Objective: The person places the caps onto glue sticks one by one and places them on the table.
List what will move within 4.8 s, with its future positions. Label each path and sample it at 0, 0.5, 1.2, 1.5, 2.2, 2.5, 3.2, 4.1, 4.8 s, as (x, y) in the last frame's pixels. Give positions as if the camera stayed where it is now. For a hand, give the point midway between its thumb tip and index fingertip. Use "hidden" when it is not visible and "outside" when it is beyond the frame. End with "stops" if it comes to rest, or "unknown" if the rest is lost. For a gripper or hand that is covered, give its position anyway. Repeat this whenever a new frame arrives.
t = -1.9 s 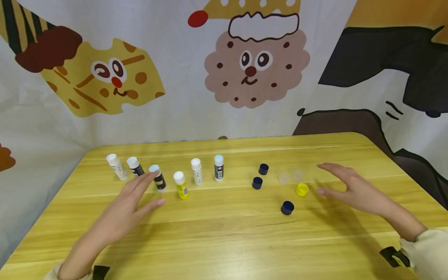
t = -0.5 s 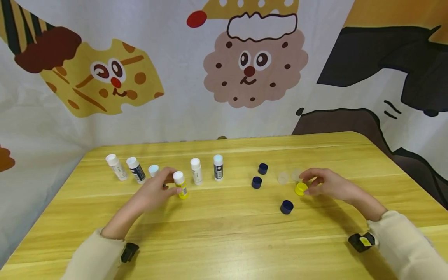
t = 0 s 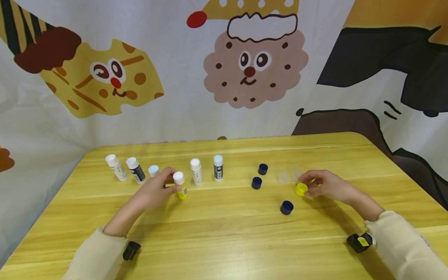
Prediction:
yellow glue stick: (181, 185) (181, 186) (187, 185) (192, 183) (212, 177) (220, 176) (227, 177) (224, 176) (223, 176)
yellow cap: (301, 189) (301, 189) (304, 176) (299, 169) (269, 167) (257, 170) (246, 174) (241, 174) (240, 174)
left hand: (181, 182) (182, 183) (189, 180) (197, 179) (219, 178) (227, 178) (235, 178) stops
right hand: (304, 188) (304, 189) (305, 177) (300, 172) (271, 170) (257, 173) (243, 176) stops

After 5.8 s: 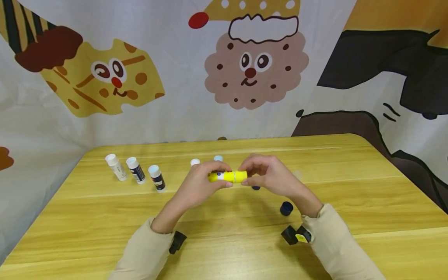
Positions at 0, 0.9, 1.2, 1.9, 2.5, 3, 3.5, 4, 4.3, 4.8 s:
yellow glue stick: (223, 177) (220, 177) (221, 177) (228, 170) (243, 163) (247, 158) (250, 154) (249, 151) (247, 149) (245, 148)
yellow cap: (241, 177) (239, 176) (239, 175) (251, 165) (262, 155) (263, 147) (260, 143) (256, 139) (254, 137) (251, 137)
left hand: (233, 179) (231, 178) (232, 178) (223, 173) (211, 173) (201, 175) (195, 177) (193, 179) (193, 179) (193, 174)
right hand: (241, 178) (241, 179) (241, 178) (252, 168) (261, 159) (261, 150) (260, 145) (254, 142) (252, 139) (249, 138)

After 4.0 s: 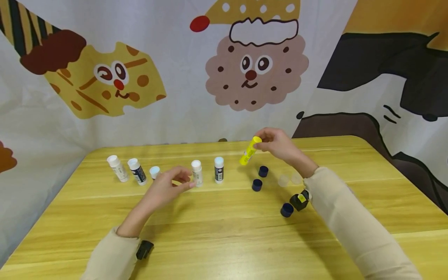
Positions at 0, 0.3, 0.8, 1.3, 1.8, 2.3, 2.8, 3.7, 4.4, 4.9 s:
yellow cap: (256, 141) (254, 139) (251, 139) (251, 139) (248, 140) (245, 141) stops
left hand: (193, 180) (193, 180) (194, 175) (195, 172) (196, 169) (198, 169) (198, 170) stops
right hand: (255, 143) (253, 140) (250, 140) (250, 140) (247, 141) (244, 141) (243, 141) (248, 138) (252, 137) (255, 144)

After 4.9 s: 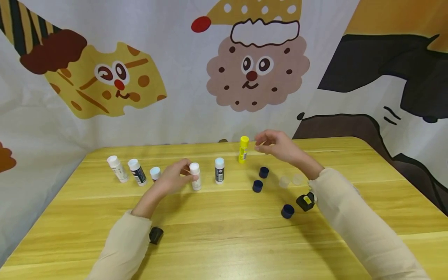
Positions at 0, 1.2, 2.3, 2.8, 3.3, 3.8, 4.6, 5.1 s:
white glue stick: (195, 177) (194, 178) (192, 181) (194, 183) (196, 184) (196, 186) stops
left hand: (197, 173) (197, 174) (199, 177) (199, 180) (201, 182) (202, 184) (204, 186) (205, 187)
right hand: (256, 145) (275, 157) (295, 172) (298, 174) (300, 177) (300, 178) (299, 176) (296, 173)

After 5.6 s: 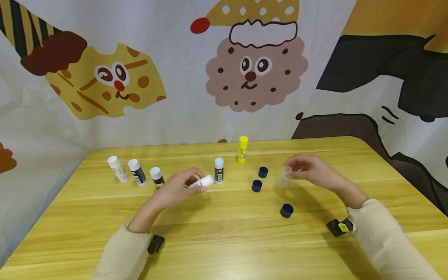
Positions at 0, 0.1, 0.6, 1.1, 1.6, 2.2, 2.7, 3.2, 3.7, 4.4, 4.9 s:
white glue stick: (199, 185) (199, 185) (200, 185) (202, 186) (204, 187) (210, 189) (216, 189) (221, 191) stops
clear cap: (288, 171) (286, 171) (278, 172) (268, 174) (260, 180) (252, 184) (243, 188) (240, 190) stops
left hand: (206, 186) (206, 186) (208, 186) (210, 187) (213, 187) (218, 190) (225, 191) (229, 193) (229, 195) stops
right hand: (287, 172) (285, 172) (278, 173) (270, 176) (260, 181) (251, 186) (242, 189) (239, 193) stops

